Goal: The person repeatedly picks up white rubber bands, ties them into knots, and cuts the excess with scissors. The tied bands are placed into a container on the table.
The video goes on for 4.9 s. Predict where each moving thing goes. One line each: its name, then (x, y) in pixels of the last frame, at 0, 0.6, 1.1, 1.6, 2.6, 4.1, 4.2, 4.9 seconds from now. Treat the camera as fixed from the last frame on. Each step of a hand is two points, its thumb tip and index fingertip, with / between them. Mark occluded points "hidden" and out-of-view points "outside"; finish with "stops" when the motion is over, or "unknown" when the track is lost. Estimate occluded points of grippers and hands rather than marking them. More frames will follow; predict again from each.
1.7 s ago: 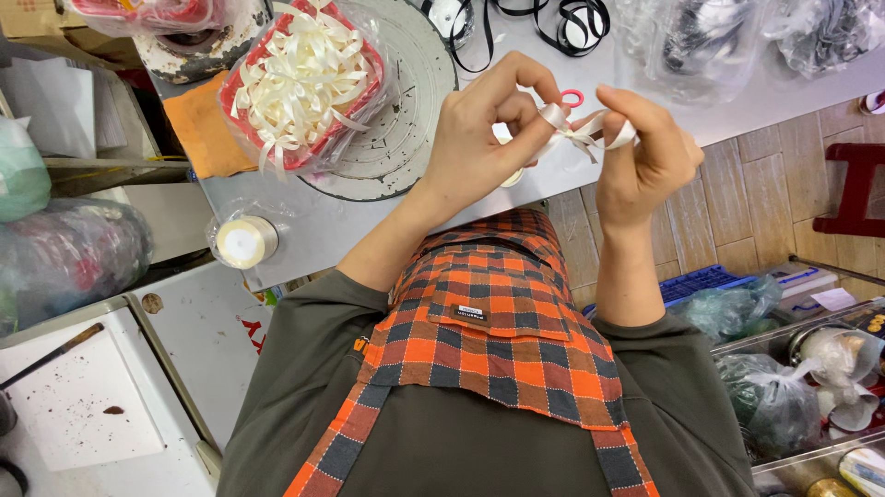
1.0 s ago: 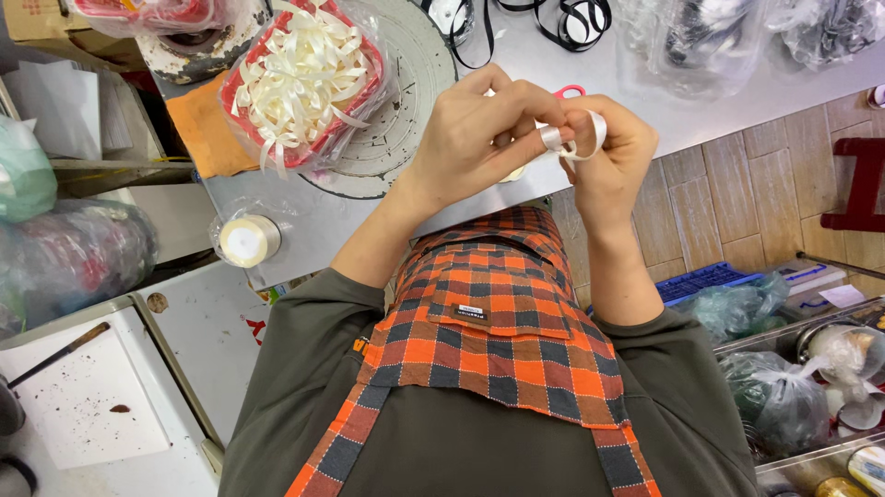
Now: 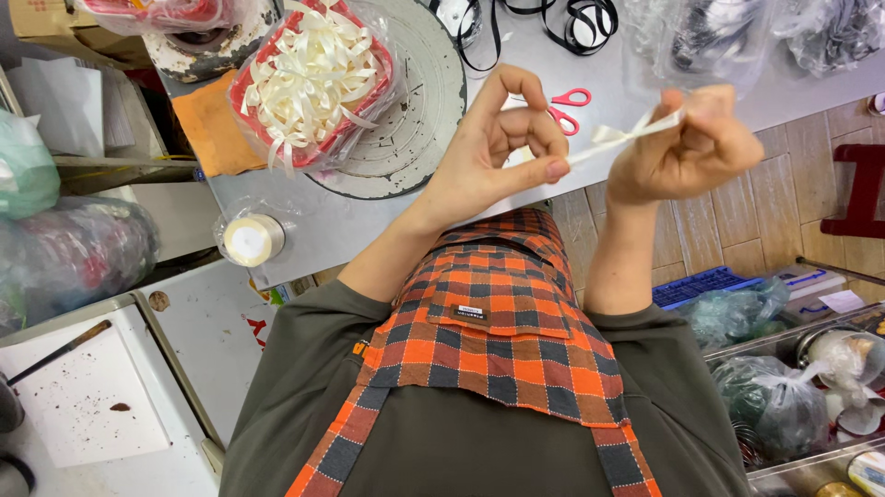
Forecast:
white satin ribbon bow: (617, 138) (581, 123) (566, 117) (573, 116) (576, 120) (574, 118) (573, 118) (580, 129)
left hand: (560, 172)/(540, 111) (530, 142)/(548, 90) (547, 114)/(560, 92) (551, 105)/(565, 78) (558, 110)/(564, 93) (557, 109)/(562, 87) (552, 109)/(555, 92) (561, 139)/(548, 88)
right hand: (669, 100)/(702, 114) (614, 93)/(649, 90) (588, 105)/(611, 108) (598, 108)/(623, 109) (589, 111)/(612, 111) (591, 100)/(600, 97) (590, 99)/(601, 96) (606, 109)/(626, 145)

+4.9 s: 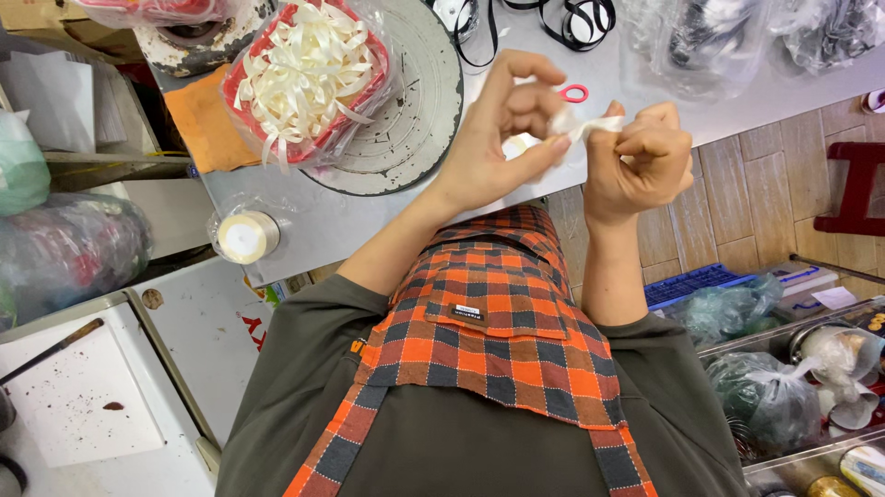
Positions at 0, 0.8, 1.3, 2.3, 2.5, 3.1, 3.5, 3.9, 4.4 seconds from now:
white satin ribbon bow: (582, 127) (587, 129) (598, 129) (548, 101) (557, 108) (575, 89) (561, 74) (552, 78) (534, 64)
pink-handled scissors: (566, 97) (566, 97) (566, 97) (566, 97) (566, 97) (566, 97) (556, 105) (553, 125) (524, 161)
left hand: (563, 137)/(551, 85) (571, 121)/(579, 101) (573, 112)/(575, 95) (531, 87)/(526, 54) (551, 104)/(548, 73) (557, 120)/(543, 81) (540, 107)/(538, 94) (536, 104)/(550, 88) (526, 117)/(541, 76)
right hand: (608, 107)/(628, 144) (603, 115)/(638, 142) (613, 116)/(654, 133) (598, 133)/(643, 74) (567, 130)/(583, 104) (573, 93)/(594, 92) (564, 105)/(574, 76) (559, 137)/(569, 113) (538, 150)/(526, 150)

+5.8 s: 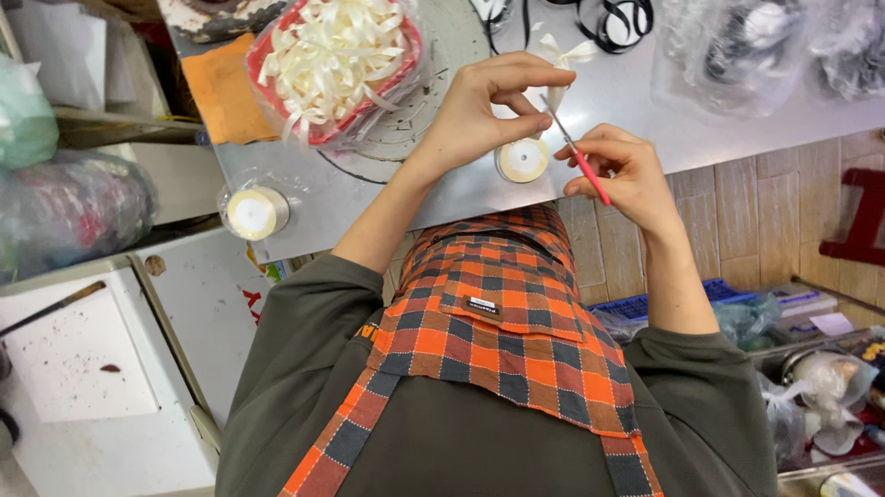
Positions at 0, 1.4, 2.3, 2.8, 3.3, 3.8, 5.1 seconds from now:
pink-handled scissors: (575, 152) (618, 129) (581, 139) stops
length of white satin ribbon: hidden (481, 173) (588, 117) (588, 142) (725, 85) (740, 96) (677, 110)
left hand: (544, 125)/(567, 78) (463, 141)/(416, 102) (548, 134)/(549, 132) (590, 135)/(568, 144) (642, 115)/(625, 125) (652, 144)/(655, 136) (678, 134)/(691, 108)
right hand: (562, 195)/(562, 158) (617, 148)/(629, 114) (613, 102)/(607, 102) (649, 135)/(642, 107) (838, 47)/(775, 86) (850, 62)/(806, 78) (671, 109)/(657, 98)

